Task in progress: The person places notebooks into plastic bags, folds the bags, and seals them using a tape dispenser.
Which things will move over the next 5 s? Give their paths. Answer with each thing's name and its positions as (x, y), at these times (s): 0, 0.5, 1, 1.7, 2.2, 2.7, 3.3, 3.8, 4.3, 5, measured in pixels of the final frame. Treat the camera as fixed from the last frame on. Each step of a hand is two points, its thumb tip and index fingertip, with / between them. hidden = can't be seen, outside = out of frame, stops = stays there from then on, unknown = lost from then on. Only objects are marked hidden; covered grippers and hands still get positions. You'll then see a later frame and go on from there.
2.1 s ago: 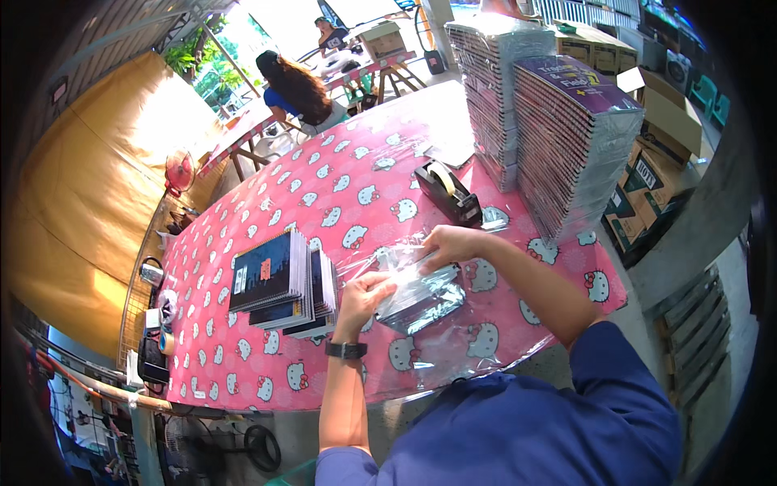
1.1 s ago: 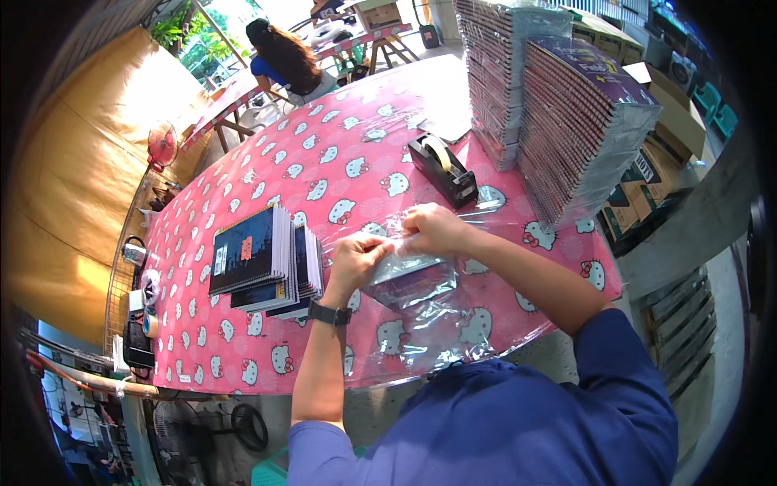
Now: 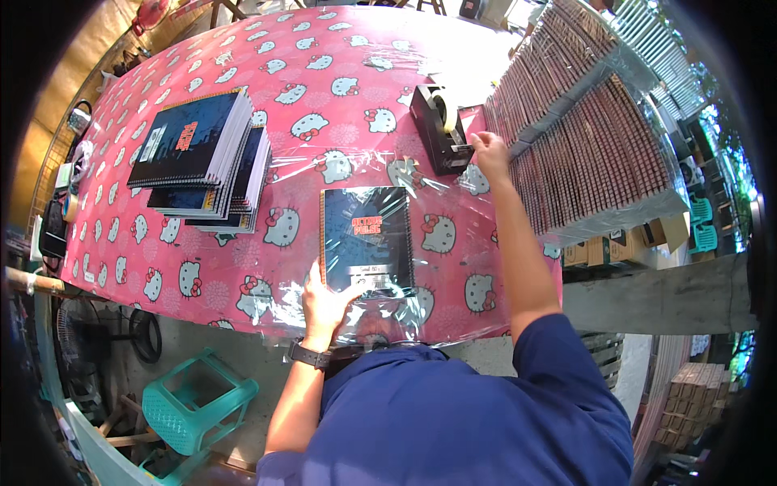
plastic-wrapped bundle of spiral notebooks: (367, 241) (363, 243) (361, 244) (376, 239) (657, 209) (650, 126) hidden hidden hidden hidden
bundle of blue spiral notebooks: (189, 140) (189, 140) (189, 140) (189, 140) (189, 140) (189, 140) (189, 140) (253, 236) (386, 269) (356, 254)
clear plastic wrapping sheet: hidden hidden hidden hidden hidden hidden hidden hidden (397, 216) (396, 247)
left hand: (366, 289)/(323, 264) (361, 290)/(320, 264) (359, 289)/(318, 263) (363, 270)/(328, 244) (575, 160)/(630, 160) (636, 99)/(611, 66) (132, 199)/(129, 195) (228, 256)/(245, 238) (371, 288)/(358, 252) (337, 253)/(340, 259)
right hand: (475, 127)/(482, 127) (457, 161)/(458, 162) (428, 215)/(430, 213) (401, 251)/(406, 236) (726, 272)/(711, 211) (688, 161)/(679, 150) (284, 153)/(284, 152) (302, 297)/(323, 231) (401, 294)/(415, 237) (451, 232)/(453, 232)

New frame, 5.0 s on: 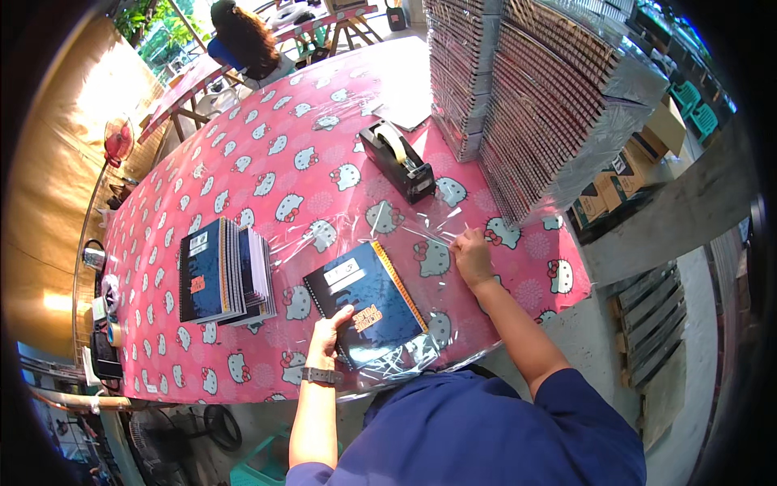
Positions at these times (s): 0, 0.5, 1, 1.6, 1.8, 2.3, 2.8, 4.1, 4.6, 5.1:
bundle of blue spiral notebooks: (364, 303) (369, 293) (367, 296) (369, 293) (365, 291) (375, 288) (376, 290) (370, 299) stops
clear plastic wrapping sheet: (407, 279) (417, 280) (407, 290) (392, 290) (367, 297) (372, 294) (368, 299) (356, 302) (371, 293) (366, 297)
left hand: (350, 306)/(357, 309) (353, 293)/(358, 299) (326, 295)/(298, 288) (371, 291)/(369, 291) (353, 295)/(334, 281) (373, 305)/(327, 289) (374, 299)/(332, 295) (361, 305)/(340, 289) (342, 272)/(330, 255) (350, 309)/(336, 279)
right hand: (451, 246)/(453, 246) (480, 260)/(492, 258) (452, 278)/(452, 272) (501, 249)/(511, 236) (410, 347)/(408, 323) (408, 271)/(412, 257) (386, 286)/(405, 261) (344, 290)/(359, 285) (363, 281)/(368, 285) (392, 315)/(360, 283)

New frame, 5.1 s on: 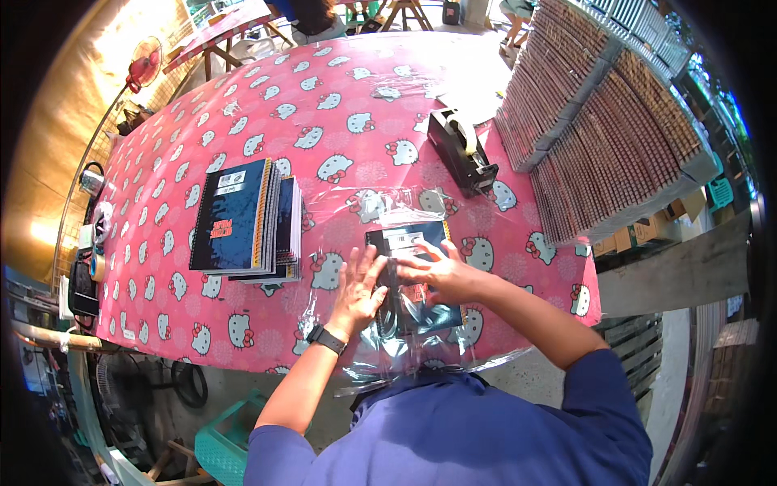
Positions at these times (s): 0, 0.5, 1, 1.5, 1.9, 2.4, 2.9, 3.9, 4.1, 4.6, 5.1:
bundle of blue spiral notebooks: (414, 279) (415, 283) (421, 279) (420, 280) (418, 281) (420, 277) (409, 230) (425, 270) (413, 261) (409, 273) (420, 254)
clear plastic wrapping sheet: (410, 282) (412, 284) (422, 279) (420, 281) (418, 283) (420, 280) (409, 222) (421, 231) (412, 239) (406, 257) (418, 237)
left hand: (385, 290)/(380, 256) (405, 299)/(405, 263) (420, 295)/(414, 254) unknown
right hand: (429, 305)/(406, 266) (411, 316)/(399, 244) (489, 223)/(502, 201) (487, 169)/(495, 157) (465, 211)/(472, 202) (455, 291)/(472, 264) (440, 252)/(453, 196) (497, 219)/(488, 214) (450, 284)/(446, 251) (448, 300)/(411, 251) (479, 158)/(486, 166)

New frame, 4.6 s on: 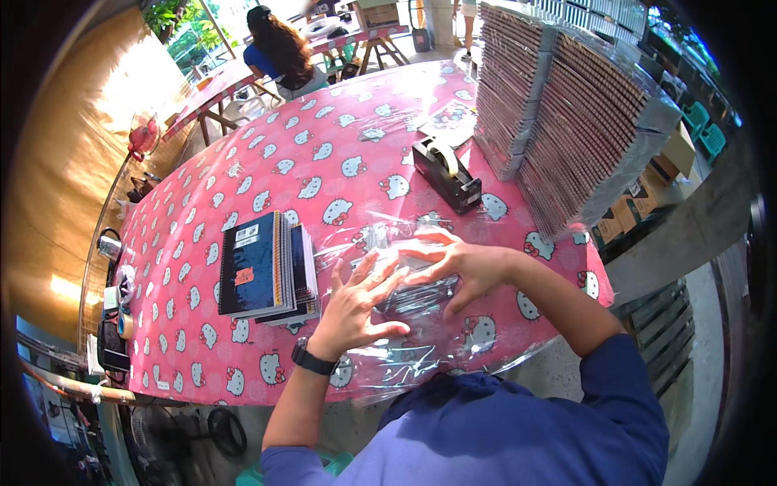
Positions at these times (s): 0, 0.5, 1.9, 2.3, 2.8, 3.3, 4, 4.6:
bundle of blue spiral notebooks: (407, 288) (415, 270) (415, 275) (407, 283) (404, 281) (407, 274) (408, 271) (404, 268)
clear plastic wrapping sheet: (403, 276) (412, 257) (414, 249) (405, 266) (400, 266) (398, 263) (406, 272) (403, 268)
left hand: (410, 332)/(402, 274) (401, 331)/(400, 279) (373, 243)/(360, 223) (398, 277)/(391, 249) (388, 286)/(381, 278) (382, 257)/(377, 251) (448, 303)/(425, 260) (449, 307)/(434, 254)
right hand: (447, 305)/(406, 268) (461, 177)/(470, 182) (428, 206)/(425, 198) (431, 279)/(401, 213) (422, 275)/(423, 272) (387, 246)/(401, 243) (456, 180)/(465, 184) (395, 210)/(409, 213)

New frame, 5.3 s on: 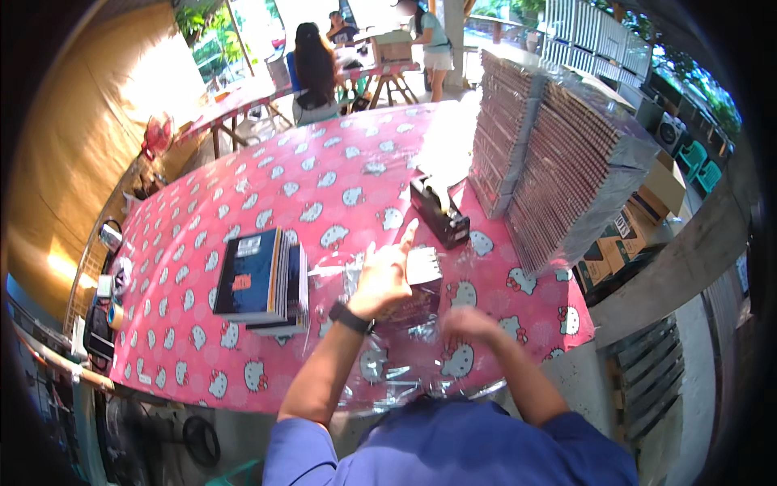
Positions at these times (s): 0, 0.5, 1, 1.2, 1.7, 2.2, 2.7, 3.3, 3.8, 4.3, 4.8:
bundle of blue spiral notebooks: (401, 283) (401, 291) (394, 307) (394, 307) (394, 307) (402, 302) (402, 300) (387, 314) (386, 319) (387, 317) (393, 321)
clear plastic wrapping sheet: (401, 283) (402, 282) (396, 281) (391, 280) (400, 282) (404, 287) (402, 287) (387, 303) (385, 305) (381, 291) (390, 305)
left hand: (413, 290)/(409, 225) (387, 314)/(369, 280) (369, 255)/(368, 245) (379, 254)/(374, 247) (382, 241)/(377, 226) (421, 303)/(413, 274) (390, 328)/(396, 302) (366, 346)/(357, 310) (378, 348)/(368, 312) (353, 207)/(350, 189) (381, 367)/(383, 311)
right hand: (441, 321)/(444, 325) (432, 297)/(432, 265) (434, 278)/(437, 260) (444, 307)/(448, 295) (425, 279)/(426, 242) (452, 296)/(454, 284) (452, 308)/(450, 283) (434, 337)/(400, 319) (434, 341)/(393, 323) (438, 339)/(392, 322) (441, 340)/(394, 324)

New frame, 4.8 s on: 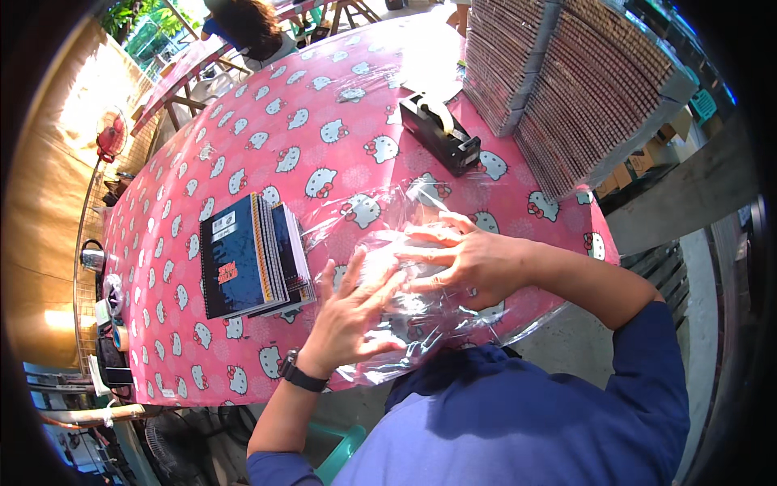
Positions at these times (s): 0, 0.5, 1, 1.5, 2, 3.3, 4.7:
bundle of blue spiral notebooks: (407, 286) (416, 271) (419, 267) (411, 277) (407, 275) (415, 291) (403, 265)
clear plastic wrapping sheet: (401, 270) (415, 247) (418, 249) (409, 262) (405, 261) (411, 244) (398, 247)
left hand: (407, 349)/(394, 278) (412, 349)/(401, 279) (414, 332)/(412, 274) (416, 337)/(422, 276) (392, 248)/(360, 200) (383, 220)/(349, 170) (359, 233)/(360, 207)
right hand: (468, 299)/(411, 294) (468, 127)/(470, 129) (475, 158)/(478, 165) (431, 249)/(450, 217) (416, 284)/(434, 272) (458, 236)/(458, 215) (441, 244)/(431, 212)

